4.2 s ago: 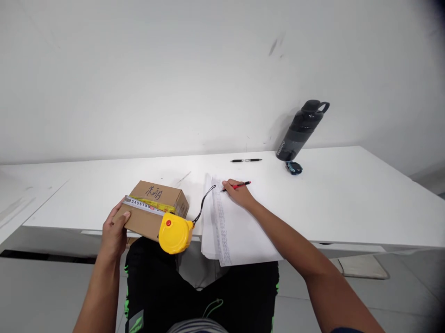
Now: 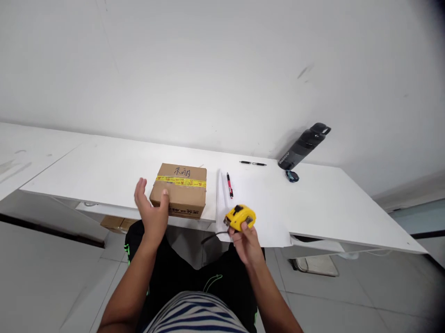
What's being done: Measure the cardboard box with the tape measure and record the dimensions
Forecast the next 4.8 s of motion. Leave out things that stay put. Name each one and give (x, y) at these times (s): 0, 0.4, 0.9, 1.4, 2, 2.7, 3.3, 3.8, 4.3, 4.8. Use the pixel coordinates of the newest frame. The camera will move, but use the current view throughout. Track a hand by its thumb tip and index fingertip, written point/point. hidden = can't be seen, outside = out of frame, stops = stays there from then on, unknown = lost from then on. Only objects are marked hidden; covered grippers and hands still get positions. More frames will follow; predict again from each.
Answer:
small cardboard box: (179, 190) (179, 191) (179, 191) (179, 191) (179, 191) (179, 191) (179, 191) (179, 194) (168, 193) (172, 198)
yellow tape measure: (240, 218) (212, 238) (218, 229) (218, 236) (244, 184) (224, 194) (181, 202) (216, 193) (188, 173) (150, 171)
left hand: (165, 195)/(151, 183) (192, 221)/(190, 228) (197, 228)/(191, 231) (204, 238)/(201, 232) (151, 171)/(148, 179) (159, 169)/(154, 177) (195, 166)/(188, 174) (193, 176)/(197, 170) (145, 204)/(150, 185) (152, 183)/(150, 171)
right hand: (242, 222)/(237, 218) (202, 250)/(211, 222) (209, 242)/(219, 218) (209, 251)/(213, 222) (239, 190)/(250, 170) (217, 202)/(226, 186) (163, 209)/(179, 190) (208, 204)/(228, 187) (180, 180)/(193, 161) (146, 177)/(145, 160)

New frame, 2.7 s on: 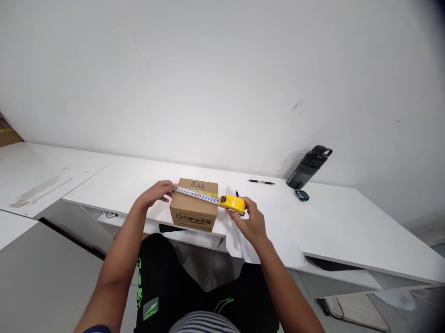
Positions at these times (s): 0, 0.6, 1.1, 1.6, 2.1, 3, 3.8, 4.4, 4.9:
small cardboard box: (195, 203) (195, 203) (194, 202) (183, 203) (187, 208) (188, 201) (187, 201) (182, 196) (182, 196)
yellow tape measure: (232, 204) (195, 211) (225, 202) (202, 184) (170, 183) (217, 193) (216, 196) (224, 216) (228, 251)
left hand: (178, 181)/(173, 188) (207, 181)/(201, 187) (206, 187)/(209, 183) (164, 210)/(168, 196) (171, 193)/(169, 183) (171, 191)/(171, 184) (171, 192)/(169, 185) (182, 212)/(176, 208) (238, 264)/(236, 244)
right hand: (227, 212)/(235, 199) (180, 214)/(194, 198) (218, 212)/(236, 198) (195, 189)/(205, 176) (167, 187)/(167, 174) (213, 200)/(215, 184) (212, 204)/(217, 189) (216, 220)/(226, 210) (250, 217)/(241, 218)

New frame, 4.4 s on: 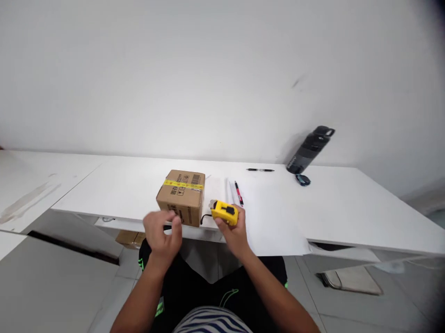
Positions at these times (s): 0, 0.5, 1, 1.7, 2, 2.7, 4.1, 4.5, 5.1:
yellow tape measure: (225, 213) (232, 249) (242, 215) (244, 215) (243, 216) (243, 215) (244, 216) (241, 212) (216, 252)
red and black pen: (238, 192) (238, 192) (242, 193) (258, 188) (259, 188) (259, 188) (262, 187) (259, 189) (236, 203)
left hand: (179, 215)/(172, 210) (243, 262)/(239, 239) (250, 212)/(246, 211) (249, 214)/(244, 212) (250, 215)/(245, 213) (249, 214)/(245, 213) (250, 214)/(243, 214) (250, 214)/(240, 210) (232, 280)/(217, 237)
right hand: (217, 217)/(227, 205) (253, 210)/(243, 211) (236, 185)/(232, 182) (245, 183)/(250, 193) (245, 185)/(253, 193) (246, 185)/(252, 193) (249, 185)/(255, 193) (253, 181)/(251, 181) (251, 265)/(232, 223)

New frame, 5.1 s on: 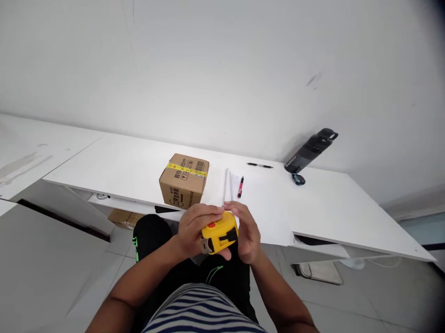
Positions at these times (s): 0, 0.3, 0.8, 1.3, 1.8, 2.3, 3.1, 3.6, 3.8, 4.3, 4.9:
small cardboard box: (184, 179) (184, 179) (184, 179) (184, 179) (184, 179) (184, 179) (184, 179) (188, 184) (188, 185) (192, 186) (192, 185)
yellow tape measure: (220, 233) (209, 254) (196, 246) (200, 239) (202, 234) (227, 220) (239, 174) (250, 177) (249, 178) (230, 173) (223, 170)
left hand: (233, 259)/(223, 219) (213, 264)/(205, 224) (197, 267)/(174, 223) (176, 257)/(170, 247) (191, 245)/(186, 221) (165, 214)/(151, 215) (174, 144)/(175, 146) (173, 135)/(190, 153) (176, 138)/(188, 155) (190, 155)/(187, 163) (192, 156)/(186, 164)
right hand: (252, 247)/(236, 209) (210, 276)/(206, 234) (194, 273)/(183, 236) unknown

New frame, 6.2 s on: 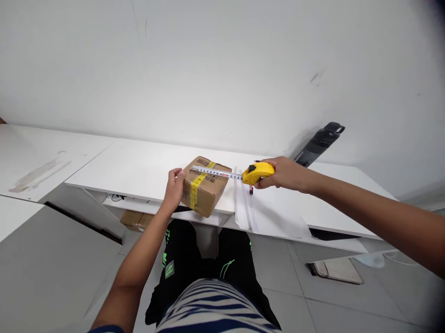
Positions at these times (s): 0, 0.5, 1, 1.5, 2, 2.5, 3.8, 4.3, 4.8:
small cardboard box: (204, 185) (210, 187) (212, 185) (213, 187) (208, 221) (206, 181) (191, 182) (195, 182) (196, 180)
yellow tape measure: (257, 172) (251, 176) (248, 175) (253, 179) (255, 196) (234, 179) (218, 170) (225, 172) (226, 173)
left hand: (182, 171)/(182, 171) (192, 181)/(187, 169) (192, 178)/(193, 169) (191, 183)/(187, 173) (174, 212)/(184, 209) (177, 165)/(180, 169) (173, 175)/(171, 169) (177, 174)/(175, 168) (178, 174)/(175, 167)
right hand: (256, 186)/(253, 180) (251, 189)/(247, 181) (249, 188)/(246, 181) (251, 192)/(249, 184) (254, 209)/(246, 198) (234, 191)/(229, 179) (220, 182)/(219, 174) (226, 183)/(225, 177) (227, 183)/(225, 176)

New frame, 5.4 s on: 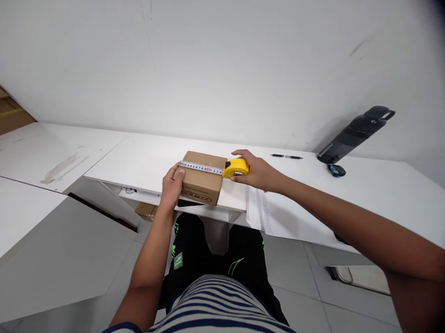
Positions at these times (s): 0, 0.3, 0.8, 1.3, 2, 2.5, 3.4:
yellow tape measure: (236, 167) (235, 163) (233, 163) (250, 199) (258, 214) (270, 209) (262, 208)
left hand: (183, 169)/(181, 162) (182, 169)/(180, 162) (181, 166)/(174, 156) (191, 155)/(182, 152) (213, 160)/(212, 153) (208, 171)/(214, 161) (199, 170)/(229, 164)
right hand: (233, 178)/(232, 155) (229, 173)/(229, 158) (228, 172)/(229, 154) (247, 205)/(245, 188) (255, 207)/(246, 202) (266, 192)/(256, 195) (258, 199)/(251, 195)

